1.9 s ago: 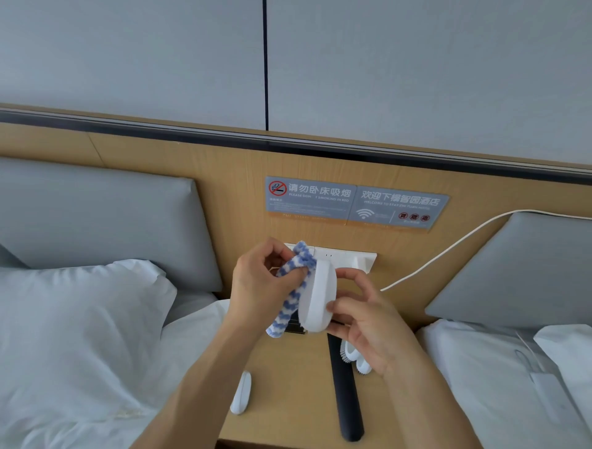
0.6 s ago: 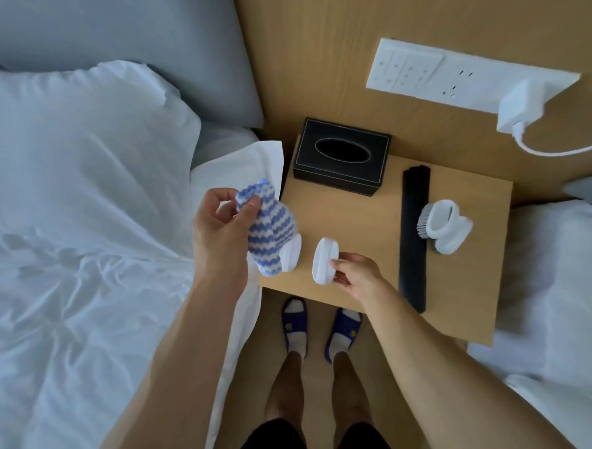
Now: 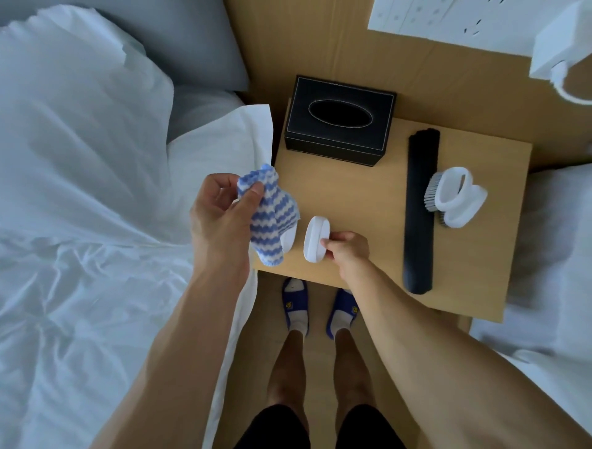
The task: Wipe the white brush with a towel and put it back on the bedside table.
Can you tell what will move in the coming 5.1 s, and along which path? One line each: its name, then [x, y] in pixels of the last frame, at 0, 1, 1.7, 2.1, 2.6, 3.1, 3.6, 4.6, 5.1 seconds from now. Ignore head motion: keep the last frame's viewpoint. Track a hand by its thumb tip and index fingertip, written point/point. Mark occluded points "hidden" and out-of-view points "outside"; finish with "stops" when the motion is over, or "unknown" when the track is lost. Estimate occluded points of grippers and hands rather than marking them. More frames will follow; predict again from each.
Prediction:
blue and white striped towel: [269, 215] [355, 218] [399, 212] [530, 184] hidden hidden hidden hidden hidden
white oval brush: [466, 207] [465, 208] [522, 218] outside hidden hidden hidden hidden hidden
left hand: [257, 185]/[249, 189] [346, 196]/[334, 193] [395, 180]/[384, 177] [553, 92]/[540, 103] unknown
right hand: [320, 243]/[327, 238] [479, 205]/[490, 204] [514, 217]/[525, 218] outside unknown

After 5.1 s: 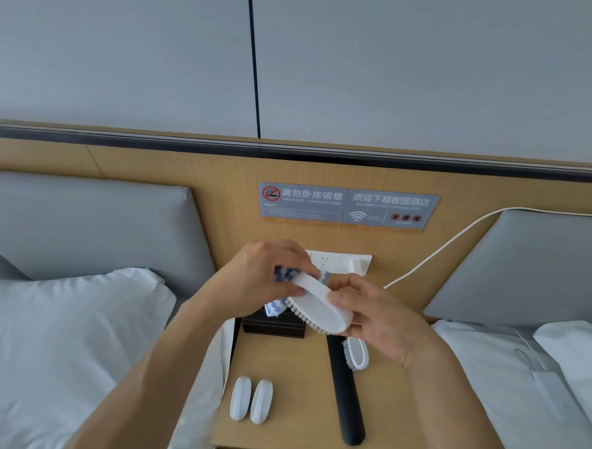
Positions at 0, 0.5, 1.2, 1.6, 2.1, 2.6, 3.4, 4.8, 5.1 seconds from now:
blue and white striped towel: [282, 287] [320, 259] [334, 271] [341, 278] [335, 325] [331, 309] [318, 296] [305, 301] [301, 300]
white oval brush: [320, 304] [331, 292] [347, 293] [360, 288] [355, 281] [357, 277] [346, 270] [334, 270] [334, 281]
left hand: [300, 291]/[320, 271] [316, 274]/[319, 261] [322, 284]/[353, 280] [326, 311]/[355, 314] [353, 313]/[339, 284] [345, 325]/[340, 271] [326, 302]/[326, 272] [316, 279]/[316, 268] [316, 271]/[317, 271]
right hand: [326, 300]/[324, 291] [329, 284]/[322, 258] [349, 280]/[338, 256] [360, 281]/[351, 256] [351, 272]/[346, 256] [355, 266]/[349, 256] [351, 277]/[344, 253] [333, 287]/[337, 241] [337, 294]/[331, 243]

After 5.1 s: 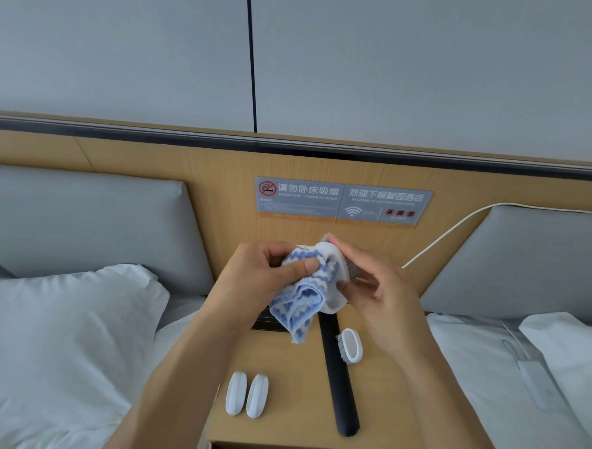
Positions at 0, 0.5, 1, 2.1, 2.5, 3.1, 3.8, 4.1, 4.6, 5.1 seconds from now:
blue and white striped towel: [302, 293] [296, 297] [317, 295] [292, 279] [283, 285] [270, 308] [247, 352] [244, 356] [262, 347] [269, 357]
white oval brush: [334, 273] [334, 274] [339, 258] [314, 288] [310, 298] [309, 347] [287, 399] [281, 399] stops
left hand: [318, 264]/[318, 264] [319, 253]/[311, 269] [333, 274]/[329, 264] [298, 272]/[302, 256] [277, 276]/[280, 260] [268, 301]/[268, 289] [246, 346]/[241, 335] [244, 348]/[240, 338] [261, 340]/[258, 330] [266, 350]/[265, 339]
right hand: [337, 287]/[331, 236] [335, 287]/[326, 237] [339, 280]/[342, 244] [322, 291]/[321, 262] [316, 304]/[320, 272] [315, 348]/[314, 334] [291, 400]/[295, 397] [284, 401]/[288, 398] [314, 370]/[317, 369] [354, 345]/[361, 347]

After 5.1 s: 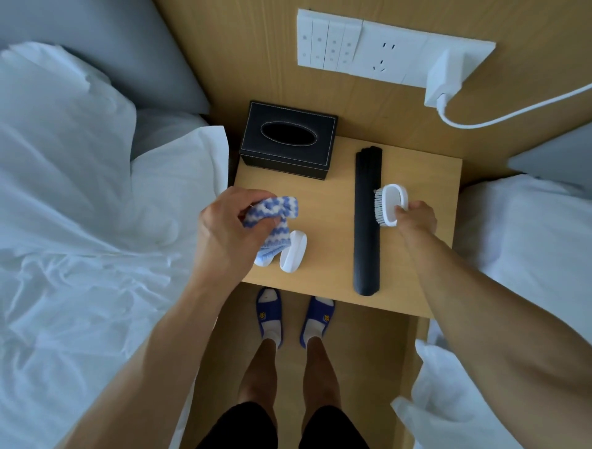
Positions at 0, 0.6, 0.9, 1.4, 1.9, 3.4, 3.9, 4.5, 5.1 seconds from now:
blue and white striped towel: [273, 225] [320, 205] [352, 163] [471, 86] hidden hidden hidden hidden hidden
white oval brush: [391, 205] [415, 199] [433, 201] [509, 193] hidden outside hidden hidden [532, 207]
left hand: [269, 215]/[268, 198] [319, 188]/[318, 162] [346, 140]/[357, 81] unknown
right hand: [398, 207]/[406, 209] [422, 207]/[426, 211] [500, 260]/[424, 157] unknown

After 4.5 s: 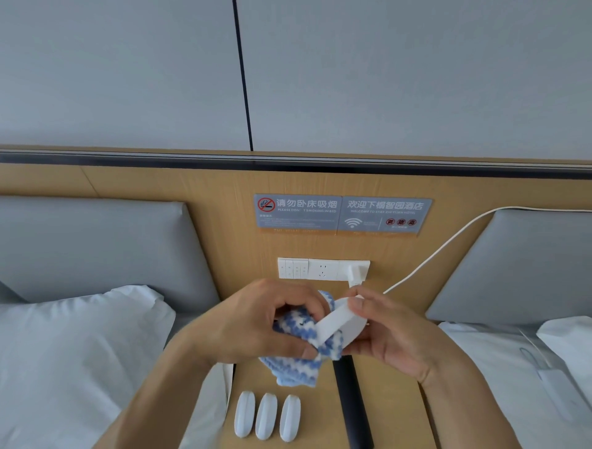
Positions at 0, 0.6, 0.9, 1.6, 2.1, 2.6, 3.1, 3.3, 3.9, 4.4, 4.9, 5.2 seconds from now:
blue and white striped towel: [301, 338] [308, 284] [320, 278] [338, 320] [340, 325] [337, 312] [328, 307] [331, 309] [317, 311] [311, 311] [303, 305] [300, 306]
white oval brush: [340, 322] [331, 316] [342, 312] [365, 310] [366, 303] [353, 280] [352, 285] [352, 287] [341, 282] [337, 276] [331, 287] [335, 291]
left hand: [316, 348]/[324, 325] [313, 287]/[315, 265] [330, 291]/[323, 268] [335, 320]/[356, 315] [338, 327]/[367, 307] [343, 306]/[339, 284] [332, 318]/[341, 279] [343, 322]/[348, 280] [322, 308]/[330, 284] [317, 290]/[321, 285] [309, 270]/[310, 278] [309, 268]/[307, 283]
right hand: [344, 310]/[335, 310] [339, 320]/[322, 298] [348, 311]/[335, 274] [364, 298]/[346, 274] [363, 290]/[347, 274] [349, 279]/[348, 263] [346, 275]/[345, 267] [348, 276]/[346, 268] [336, 304]/[344, 266] [331, 302]/[348, 252] [333, 315]/[338, 252] [337, 314]/[346, 243]

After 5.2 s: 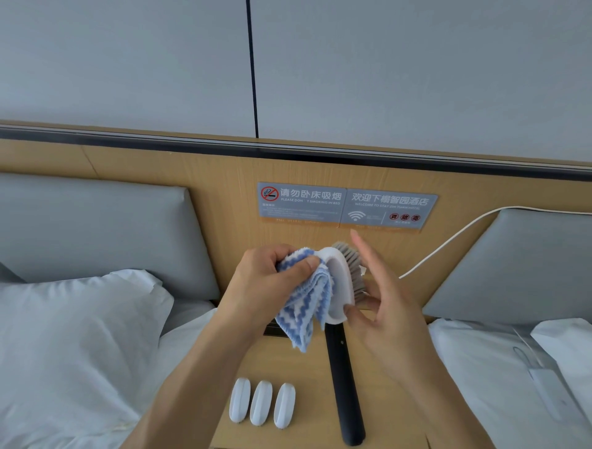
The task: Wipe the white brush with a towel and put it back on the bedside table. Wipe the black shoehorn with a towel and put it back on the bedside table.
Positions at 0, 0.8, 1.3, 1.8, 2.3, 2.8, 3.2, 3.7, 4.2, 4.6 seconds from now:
blue and white striped towel: [303, 296] [310, 295] [306, 306] [307, 310] [282, 322] [262, 362] [250, 375] [261, 374] [267, 378] [277, 346]
white oval brush: [339, 282] [335, 297] [341, 298] [327, 325] [328, 359] [311, 396] stops
long black shoehorn: [343, 381] [343, 381] [343, 381] [343, 381] [343, 381] [343, 381] [343, 381] [343, 381] [319, 347] [339, 330]
left hand: [314, 259]/[311, 274] [328, 266]/[322, 276] [313, 310]/[328, 287] [314, 311]/[318, 297] [278, 322]/[276, 297] [258, 355]/[251, 341] [245, 370]/[240, 358] [255, 367]/[251, 356] [261, 371]/[256, 360] [272, 338]/[268, 328]
right hand: [340, 306]/[353, 235] [333, 324]/[342, 261] [343, 316]/[345, 271] [328, 330]/[328, 302] [332, 367]/[335, 355] [316, 413]/[323, 405] [311, 415]/[317, 408] [332, 402]/[341, 391] [339, 398]/[360, 393] [360, 393]/[370, 390]

